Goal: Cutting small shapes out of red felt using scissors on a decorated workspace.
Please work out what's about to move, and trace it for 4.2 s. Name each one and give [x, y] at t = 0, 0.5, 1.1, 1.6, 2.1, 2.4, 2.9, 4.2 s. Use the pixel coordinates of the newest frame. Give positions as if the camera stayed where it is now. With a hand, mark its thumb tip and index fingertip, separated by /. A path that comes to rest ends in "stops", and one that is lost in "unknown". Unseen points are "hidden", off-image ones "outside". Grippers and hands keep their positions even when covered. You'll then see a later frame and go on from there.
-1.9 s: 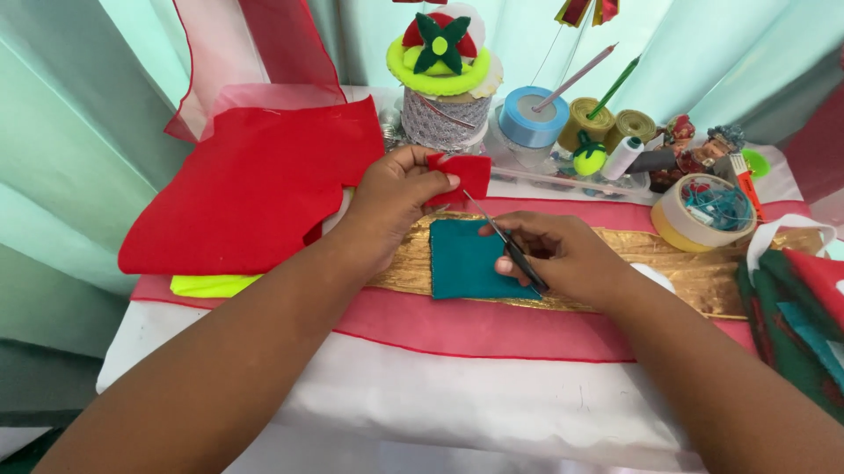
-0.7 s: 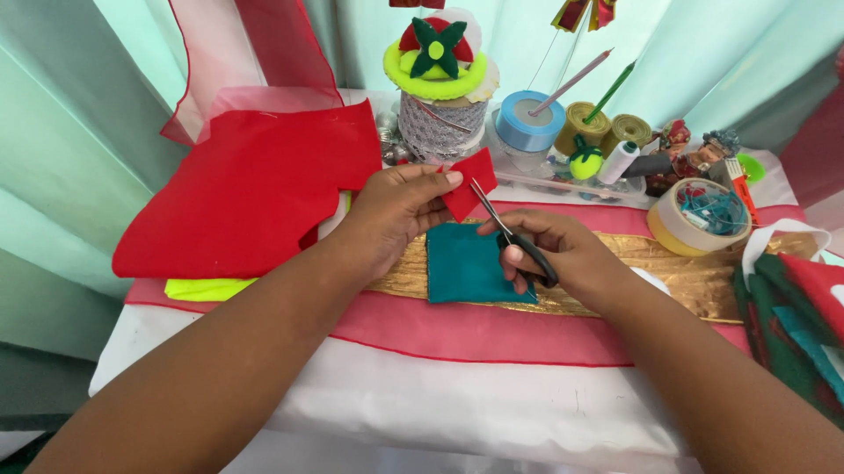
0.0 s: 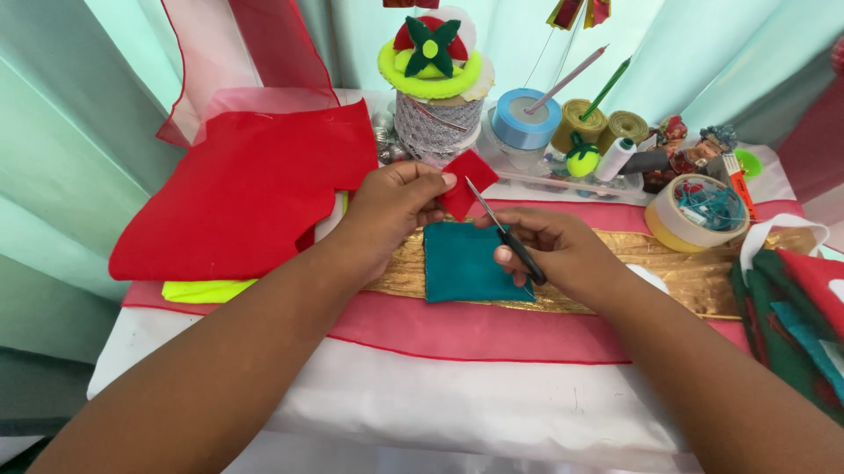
small red felt square: [466, 183] [465, 192] [471, 193] [470, 198] [472, 202] [472, 204] [469, 203] [409, 245]
left hand: [450, 179]/[452, 183] [452, 183]/[455, 188] [453, 189]/[457, 194] [457, 190]/[461, 193] [460, 198]/[466, 204] [461, 199]/[465, 205] [458, 198]/[463, 201] [430, 189]/[457, 174]

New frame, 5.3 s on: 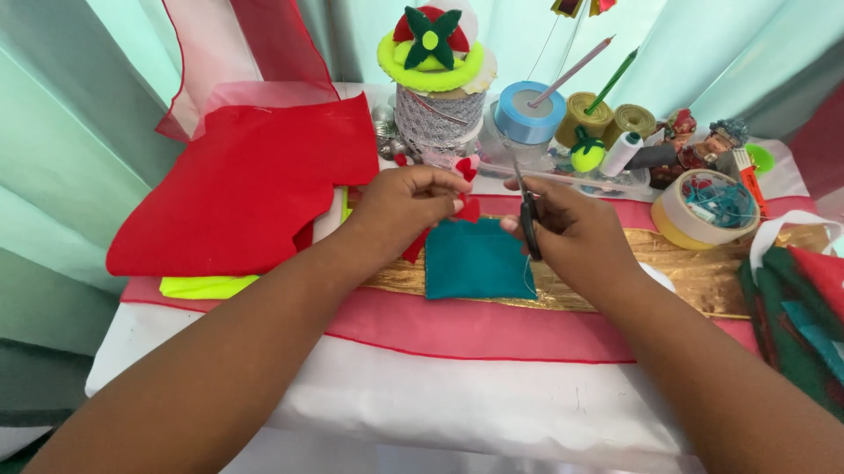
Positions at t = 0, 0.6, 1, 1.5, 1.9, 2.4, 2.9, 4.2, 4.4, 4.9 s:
black-handled scissors: [526, 211] [547, 193] [541, 196] [539, 200] [535, 200] [531, 202] [526, 207] [334, 237] stops
tiny red felt cutout: [467, 208] [467, 261] [466, 260] [468, 256] [446, 151] hidden hidden hidden hidden hidden
large red felt sheet: [245, 187] [245, 187] [245, 187] [245, 187] [245, 187] [245, 187] [231, 167] [193, 208] [198, 205] [206, 203]
left hand: [456, 208]/[465, 186] [451, 245]/[466, 238] [451, 263]/[455, 259] [451, 254]/[455, 257] [431, 162]/[436, 153] [347, 113]/[364, 114] [341, 208]/[319, 175] [305, 198]/[302, 205] stops
right hand: [508, 226]/[515, 186] [521, 210]/[532, 165] [518, 215]/[528, 170] [518, 217]/[525, 174] [516, 220]/[522, 174] [508, 226]/[515, 180] [509, 225]/[512, 180] [306, 219]/[324, 230] [311, 226]/[326, 231] [309, 214]/[323, 225]

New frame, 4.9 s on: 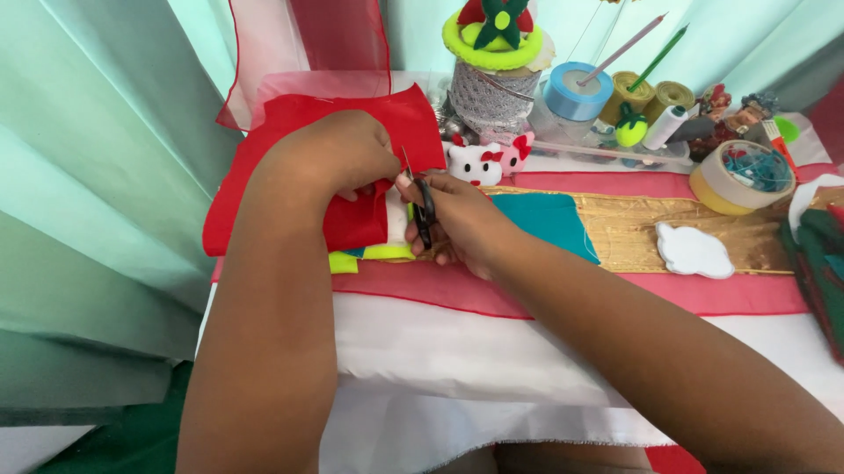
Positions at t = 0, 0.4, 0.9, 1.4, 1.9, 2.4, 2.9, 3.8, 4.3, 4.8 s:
black-handled scissors: [421, 201] [416, 182] [410, 169] [489, 139] [504, 107] [493, 134] [499, 154] [469, 209] [437, 186] [435, 177]
large red felt sheet: [323, 171] [323, 171] [325, 170] [312, 175] [321, 178] [348, 173] [352, 182] [347, 172] stops
left hand: [387, 175]/[382, 179] [379, 171]/[378, 177] [386, 174]/[385, 178] [409, 172]/[397, 122] [403, 124]/[396, 115] [383, 70]/[385, 60] [390, 55]/[405, 84] [373, 84]/[365, 81] [367, 69]/[359, 65] [372, 75]/[369, 77]
right hand: [400, 184]/[404, 197] [397, 174]/[403, 185] [397, 151]/[397, 168] [476, 110]/[464, 127] [485, 130]/[498, 90] [512, 153]/[499, 102] [508, 166]/[502, 139] [453, 214]/[463, 226] [420, 201]/[442, 197] [416, 179]/[434, 191]

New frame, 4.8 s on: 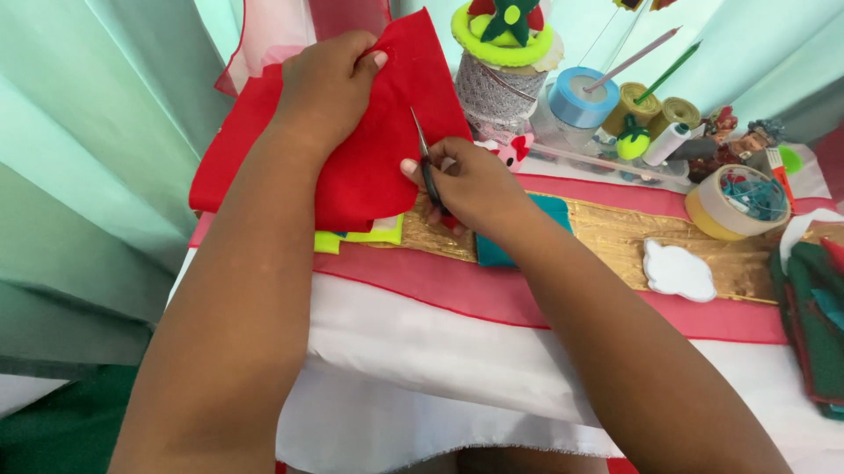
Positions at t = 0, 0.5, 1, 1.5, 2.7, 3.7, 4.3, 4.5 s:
black-handled scissors: [426, 165] [425, 152] [429, 153] [432, 148] [437, 155] [442, 138] [595, 51] [730, 9]
large red felt sheet: [336, 147] [338, 149] [338, 150] [343, 156] [342, 162] [343, 167] [334, 159] [330, 161]
rectangular red felt strip: hidden hidden hidden hidden hidden [465, 90] [487, 159] [487, 159]
left hand: [376, 56]/[373, 59] [381, 64]/[381, 67] [379, 63]/[379, 62] [394, 69]/[397, 70] [393, 62]/[402, 61] [415, 77]/[417, 91] [454, 98]/[434, 90] [457, 179]/[434, 99]
right hand: [406, 164]/[424, 179] [407, 163]/[421, 160] [411, 168]/[420, 156] [416, 157]/[424, 146] [421, 160]/[420, 156] [424, 151]/[434, 128] [600, 28]/[588, 11] outside

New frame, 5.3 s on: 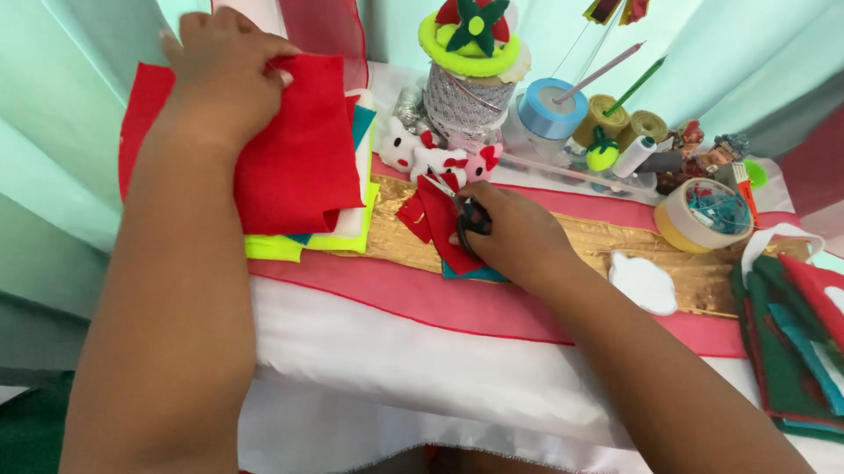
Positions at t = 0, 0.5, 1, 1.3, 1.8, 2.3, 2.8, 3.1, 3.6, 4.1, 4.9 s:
black-handled scissors: [463, 211] [466, 208] [565, 165] [613, 135] [587, 185] [542, 213] [539, 232] [539, 229] [543, 227] [542, 225] [536, 224]
large red felt sheet: [257, 147] [272, 165] [283, 157] stops
rectangular red felt strip: [444, 224] [448, 227] [518, 173] [504, 186] [501, 239] [478, 208] [471, 205] [476, 207] [474, 205] [474, 208] [476, 217]
left hand: [280, 75]/[290, 53] [344, 116]/[346, 79] [508, 179]/[512, 177] [502, 199]/[510, 196] [501, 236]/[509, 230] [497, 192]/[500, 181] [499, 182]/[504, 176] [503, 186]/[508, 179] [505, 182]/[508, 174] [503, 189]/[508, 179] [501, 196]/[508, 187]
right hand: [469, 239]/[465, 203] [475, 232]/[468, 196] [535, 196]/[558, 143] [572, 161]/[598, 108] [557, 212]/[571, 165] [523, 231]/[539, 191] [519, 255]/[528, 226] [520, 249]/[524, 221] [518, 247]/[525, 178] stops

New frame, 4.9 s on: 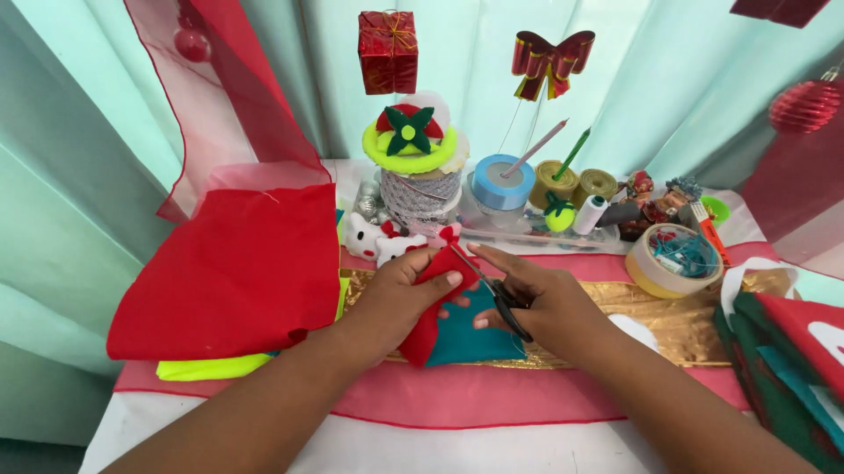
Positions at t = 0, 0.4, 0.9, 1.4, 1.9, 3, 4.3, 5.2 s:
black-handled scissors: [497, 294] [496, 293] [500, 297] [514, 284] [580, 294] [518, 290] [512, 289] [502, 311]
rectangular red felt strip: [434, 299] [431, 300] [437, 306] [441, 299] [440, 298] [468, 345] [431, 235] [421, 218]
thin red felt sliver: hidden hidden hidden hidden [550, 279] hidden hidden [528, 271]
left hand: [454, 274]/[463, 262] [455, 277]/[465, 261] [462, 283]/[472, 271] [459, 280]/[469, 273] [457, 282]/[466, 283] [488, 339]/[486, 345] [450, 267]/[455, 232] [455, 277]/[425, 185]
right hand: [480, 320]/[479, 245] [479, 323]/[479, 248] [481, 323]/[474, 254] [494, 314]/[487, 246] [562, 316]/[571, 285] [498, 313]/[497, 280] [485, 314]/[493, 280] [475, 331]/[479, 304]

